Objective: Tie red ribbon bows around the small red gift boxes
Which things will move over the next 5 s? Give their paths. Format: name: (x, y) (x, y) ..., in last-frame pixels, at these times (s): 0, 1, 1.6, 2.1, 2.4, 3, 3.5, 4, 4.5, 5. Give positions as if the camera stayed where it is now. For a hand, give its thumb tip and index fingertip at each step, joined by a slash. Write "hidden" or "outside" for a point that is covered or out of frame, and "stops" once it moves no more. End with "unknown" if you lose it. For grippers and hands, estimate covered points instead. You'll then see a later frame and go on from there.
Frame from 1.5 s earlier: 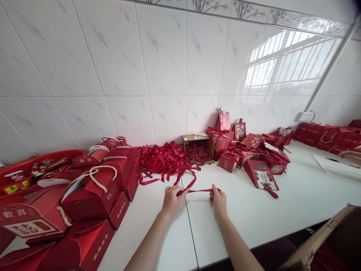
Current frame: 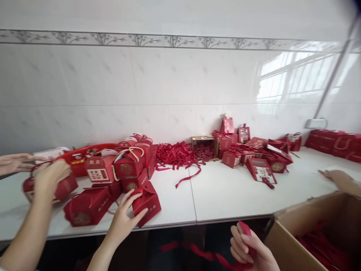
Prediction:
red satin ribbon: (212, 256) (194, 214) (202, 201) (201, 207) (198, 206) (195, 202) (195, 190) (202, 190) (206, 210) (207, 211)
dark red gift box with gold emblem: (146, 203) (186, 204) (190, 202) (190, 204) (189, 205) (186, 200) (186, 200) (188, 201) (191, 205) (191, 204)
left hand: (145, 206)/(142, 194) (189, 191)/(195, 187) (193, 190)/(199, 189) (193, 191)/(196, 187) (191, 189)/(192, 191) (186, 178)/(189, 181) (185, 176)/(186, 171) (177, 182)/(175, 182) (178, 186)/(175, 184) (180, 184)/(180, 188)
right hand: (241, 234)/(247, 248) (199, 197)/(201, 198) (202, 184)/(200, 184) (195, 187)/(196, 183) (192, 188)/(194, 183) (196, 177)/(189, 183) (194, 166)/(194, 170) (200, 168)/(200, 174) (184, 185)/(187, 189) (183, 188)/(186, 192)

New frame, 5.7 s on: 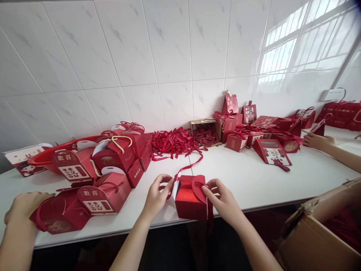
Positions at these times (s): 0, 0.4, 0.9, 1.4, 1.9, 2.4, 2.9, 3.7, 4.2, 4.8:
red satin ribbon: (202, 188) (201, 181) (207, 177) (196, 181) (195, 181) (194, 181) (198, 173) (195, 158) (182, 154) (177, 156)
dark red gift box with gold emblem: (191, 198) (191, 195) (191, 195) (191, 196) (191, 196) (191, 197) (188, 201) stops
left hand: (173, 180)/(172, 181) (177, 182)/(173, 193) (174, 180)/(171, 182) (172, 193)/(175, 194) (166, 185)/(167, 182) (157, 181)/(157, 178) (164, 146)/(163, 144) (174, 124)/(176, 125) (189, 141)/(177, 124) (177, 142)/(182, 137)
right hand: (206, 184)/(207, 188) (209, 178)/(211, 190) (218, 169)/(222, 181) (209, 194)/(206, 195) (216, 185)/(217, 182) (224, 178)/(224, 181) (215, 138)/(214, 135) (193, 127)/(195, 131) (187, 140)/(184, 147) (189, 153)/(180, 155)

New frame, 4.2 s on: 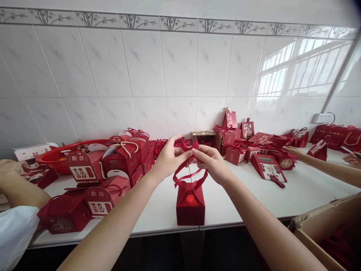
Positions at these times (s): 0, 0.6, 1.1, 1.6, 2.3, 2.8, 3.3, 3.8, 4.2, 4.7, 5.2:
red satin ribbon: (187, 162) (183, 164) (191, 188) (190, 192) (191, 193) (188, 191) (190, 190) (189, 190) (189, 192) (189, 190) (185, 191)
left hand: (194, 151)/(184, 136) (184, 151)/(188, 147) (142, 184)/(150, 172) (182, 191)/(180, 184) (183, 191)/(173, 200) (182, 192)/(184, 200) (187, 193)/(195, 192) (190, 191)/(193, 194) (178, 188)/(178, 193) (185, 183)/(180, 195) (179, 183)/(174, 191)
right hand: (193, 150)/(190, 156) (193, 162)/(185, 163) (240, 184)/(238, 188) (199, 186)/(204, 188) (202, 190)/(210, 195) (202, 182)/(204, 191) (190, 193)/(192, 196) (192, 196)/(198, 197) (202, 192)/(207, 192) (202, 190)/(204, 195) (202, 198)/(205, 205)

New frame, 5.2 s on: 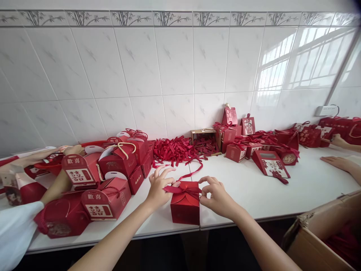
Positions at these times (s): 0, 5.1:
red satin ribbon: (184, 191) (261, 158)
dark red gift box with gold emblem: (186, 203) (261, 167)
right hand: (202, 198)/(205, 205) (219, 199)/(221, 189)

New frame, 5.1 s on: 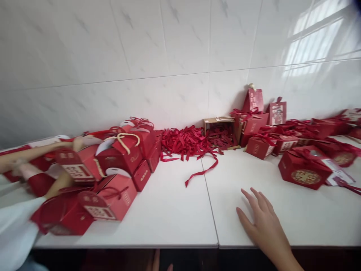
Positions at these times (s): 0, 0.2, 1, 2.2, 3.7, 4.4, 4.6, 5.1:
light red gift box with double-happiness label: (109, 197) (109, 197) (190, 209) (200, 199) (192, 195) (192, 195) (192, 195) (191, 199)
red satin ribbon: (205, 171) (205, 171) (205, 171) (205, 171) (228, 222) (228, 235) (230, 235) (232, 234)
right hand: (242, 207)/(243, 193) (239, 212)/(238, 201) (243, 206)/(242, 195) (191, 178)/(189, 173) (218, 198)/(230, 214) (211, 192)/(220, 209) (207, 194)/(211, 188) (210, 200)/(207, 196)

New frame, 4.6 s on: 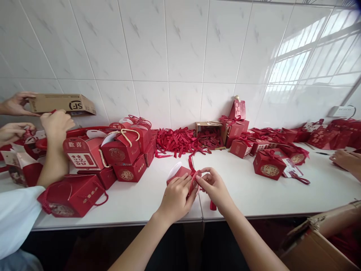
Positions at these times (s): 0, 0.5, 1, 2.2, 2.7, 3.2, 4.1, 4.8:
light red gift box with double-happiness label: (184, 181) (184, 183) (184, 182) (180, 191) (187, 198) (190, 200) (189, 196) (189, 196)
red satin ribbon: (210, 196) (210, 191) (238, 167) (192, 185) (195, 188) (196, 190) (186, 176) (191, 177)
left hand: (196, 189)/(199, 176) (194, 190)/(199, 180) (193, 191)/(199, 178) (175, 173)/(170, 166) (176, 181)/(175, 173) (176, 184)/(177, 176) (156, 175)/(155, 180) (179, 171)/(169, 180)
right hand: (196, 175)/(199, 173) (198, 178)/(196, 177) (272, 157)/(266, 157) (179, 165)/(182, 171) (179, 177)/(181, 181) (179, 179)/(182, 185) (211, 174)/(208, 177) (206, 176)/(207, 183)

